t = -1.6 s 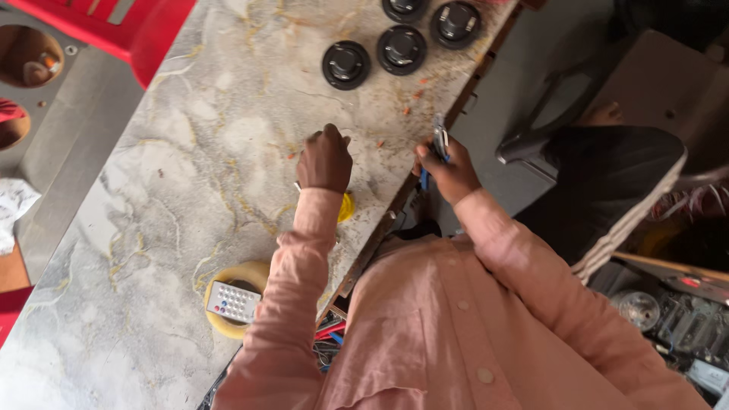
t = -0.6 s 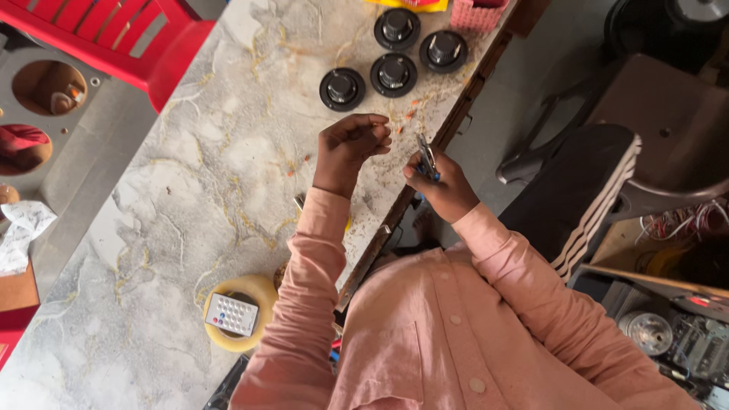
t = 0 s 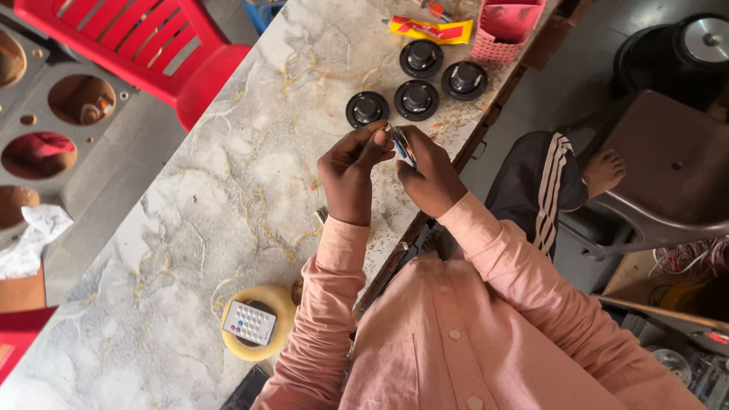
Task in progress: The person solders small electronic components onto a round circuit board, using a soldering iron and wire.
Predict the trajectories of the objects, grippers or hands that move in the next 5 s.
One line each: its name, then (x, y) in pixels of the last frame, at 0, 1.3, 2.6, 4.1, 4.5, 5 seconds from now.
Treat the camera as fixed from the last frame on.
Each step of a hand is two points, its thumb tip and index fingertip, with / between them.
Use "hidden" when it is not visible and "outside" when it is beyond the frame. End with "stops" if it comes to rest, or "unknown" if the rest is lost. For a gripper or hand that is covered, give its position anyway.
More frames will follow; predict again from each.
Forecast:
blue-handled wire cutters: (402, 146) (394, 155) (395, 141) (458, 169) (471, 157) (440, 174)
small orange capacitor: (385, 132) hidden hidden hidden (309, 179) (309, 179)
small orange capacitor: (438, 130) (438, 130) (438, 130) (438, 130) (423, 134) (403, 140)
left hand: (380, 136)/(381, 123) (365, 146)/(369, 140) (365, 149)/(367, 146) (360, 151)/(345, 142) (422, 145)/(422, 132) (394, 146)/(398, 137)
right hand: (400, 165)/(393, 132) (396, 173)/(378, 148) (378, 152)/(381, 146) (441, 179)/(433, 170) (453, 171)/(446, 154) (426, 185)/(420, 171)

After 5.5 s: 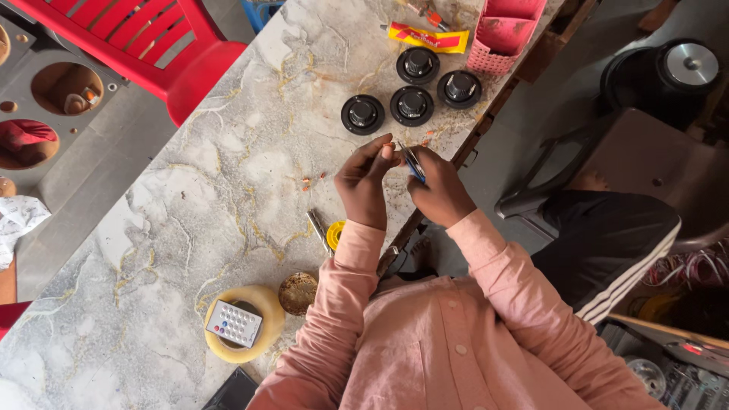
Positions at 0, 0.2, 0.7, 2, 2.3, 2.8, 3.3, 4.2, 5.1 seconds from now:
blue-handled wire cutters: (412, 163) (412, 157) (413, 153) (413, 155) (416, 158) (436, 142) (424, 151) (425, 145) (429, 168)
small orange capacitor: (393, 143) (392, 142) (396, 141) (396, 144) (398, 145) (398, 147) hidden hidden (402, 177)
left hand: (387, 150)/(386, 137) (393, 150)/(390, 137) (394, 147)/(393, 136) (391, 151)/(388, 143) (393, 151)/(392, 143) (394, 159)/(393, 145) (385, 162)/(386, 155) (402, 149)/(409, 148) (403, 185)/(401, 172)
right hand: (413, 175)/(404, 156) (411, 176)/(405, 147) (409, 176)/(401, 152) (410, 181)/(396, 156) (411, 182)/(399, 160) (409, 151)/(409, 150) (401, 155)/(403, 150) (412, 142)/(417, 141) (412, 175)/(416, 173)

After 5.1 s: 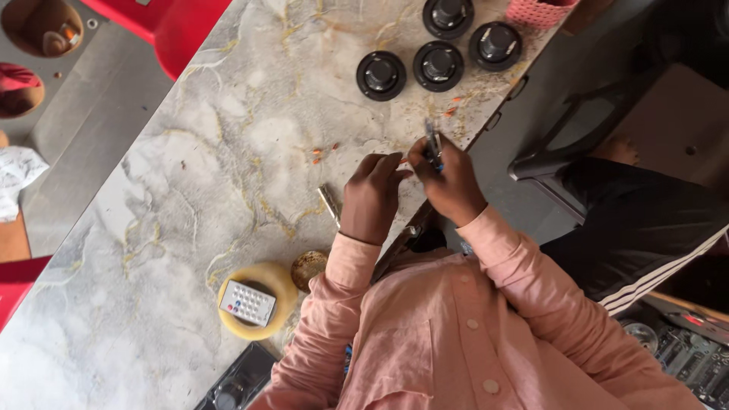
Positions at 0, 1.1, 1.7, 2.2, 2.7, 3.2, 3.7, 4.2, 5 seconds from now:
blue-handled wire cutters: (434, 148) (417, 152) (448, 141) (488, 154) (426, 136) (403, 132) (400, 136) (393, 133) (393, 133)
small orange capacitor: (403, 161) (394, 175) (353, 158) (323, 146) stops
small orange capacitor: (450, 112) (450, 112) (450, 112) (428, 113) (403, 115) (385, 122) (381, 125) (374, 123) (371, 125)
left hand: (404, 171)/(401, 156) (386, 176)/(387, 170) (358, 140)/(339, 123) (417, 108)/(422, 102) (391, 118)/(393, 104) (378, 125)/(384, 109) (373, 129)/(376, 116) (368, 128)/(371, 113) (363, 130)/(368, 115)
right hand: (414, 157)/(419, 154) (399, 163)/(404, 159) (423, 149)/(430, 153) (465, 160)/(468, 161) (414, 141)/(416, 131) (405, 147)/(394, 127) (413, 157)/(390, 136) (401, 156)/(384, 134) (403, 159)/(380, 136)

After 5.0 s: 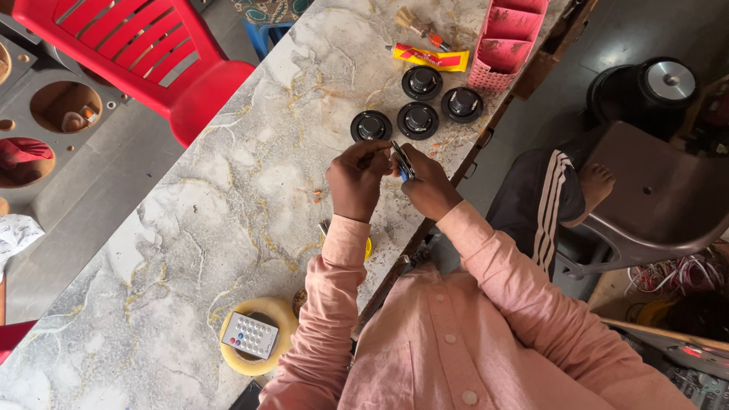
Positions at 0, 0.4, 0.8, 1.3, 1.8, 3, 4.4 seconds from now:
blue-handled wire cutters: (403, 162) (402, 163) (403, 164) (408, 142) (416, 154) (488, 176) (430, 154)
small orange capacitor: (388, 149) (388, 150) (385, 145) hidden hidden (352, 203) (352, 203)
left hand: (382, 154)/(386, 144) (381, 154)/(386, 145) (381, 153)/(380, 140) (375, 158)/(377, 158) (384, 164)/(387, 159) (426, 133)/(427, 126) (412, 142)/(416, 133)
right hand: (410, 183)/(393, 163) (407, 184)/(395, 168) (404, 192)/(393, 166) (385, 145)/(387, 148) (393, 152)/(394, 150) (469, 185)/(467, 171) (432, 174)/(423, 142)

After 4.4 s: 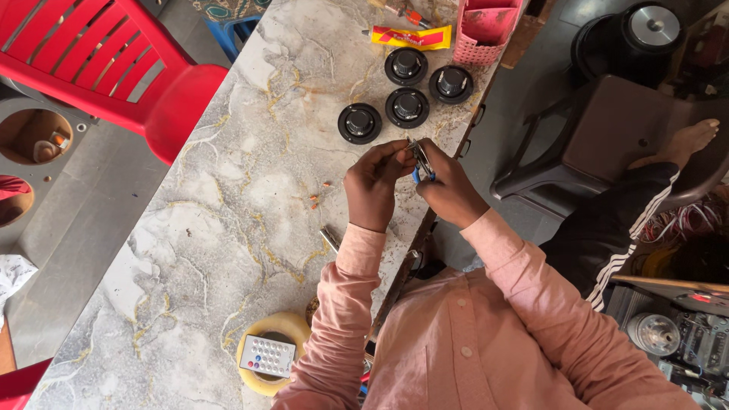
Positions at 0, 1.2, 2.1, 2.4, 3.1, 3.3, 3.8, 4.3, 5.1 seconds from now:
blue-handled wire cutters: (421, 163) (417, 163) (418, 166) (417, 166) (412, 170) (412, 170) (416, 171) (487, 206) (473, 225)
small orange capacitor: (407, 147) (402, 147) (403, 153) (399, 153) (396, 156) (395, 156) (399, 157) hidden hidden
left hand: (401, 154)/(404, 143) (396, 153)/(398, 143) (397, 153)/(401, 146) (393, 154)/(400, 150) (390, 153)/(396, 156) (390, 152)/(395, 156) (391, 156)/(396, 156) (306, 191)/(306, 187) (329, 210)/(329, 209)
right hand: (426, 183)/(413, 152) (421, 189)/(405, 164) (422, 192)/(409, 166) (419, 192)/(410, 170) (418, 195)/(408, 168) (408, 189)/(405, 165) (414, 186)/(406, 167) (475, 230)/(471, 207) (450, 229)/(451, 209)

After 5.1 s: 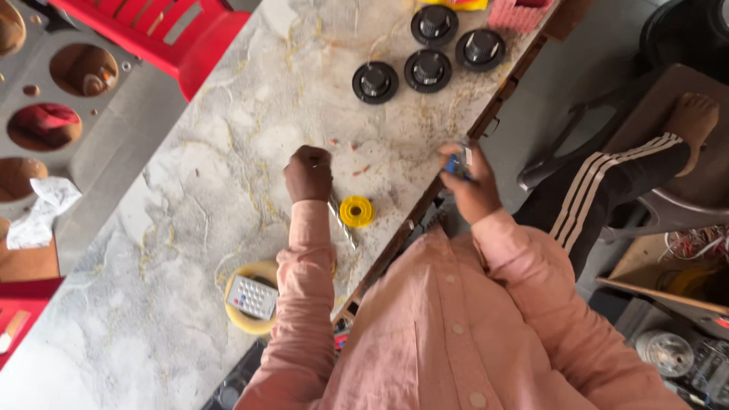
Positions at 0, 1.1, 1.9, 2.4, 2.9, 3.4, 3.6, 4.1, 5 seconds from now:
blue-handled wire cutters: (461, 164) (350, 120) (347, 103) (359, 114) stops
left hand: (323, 152)/(323, 150) (329, 158)/(325, 156) (352, 143)/(344, 140) (361, 145)/(359, 146) (348, 143)/(347, 137) (336, 160)/(337, 158) (343, 162)/(347, 157) (336, 167)/(342, 158) (342, 161)/(329, 157)
right hand: (444, 176)/(445, 154) (382, 148)/(382, 143) (388, 147)/(387, 143) (381, 145)/(378, 138) (356, 149)/(351, 126) (353, 166)/(346, 151) (352, 161)/(346, 150) (364, 176)/(354, 155) (458, 211)/(456, 202)

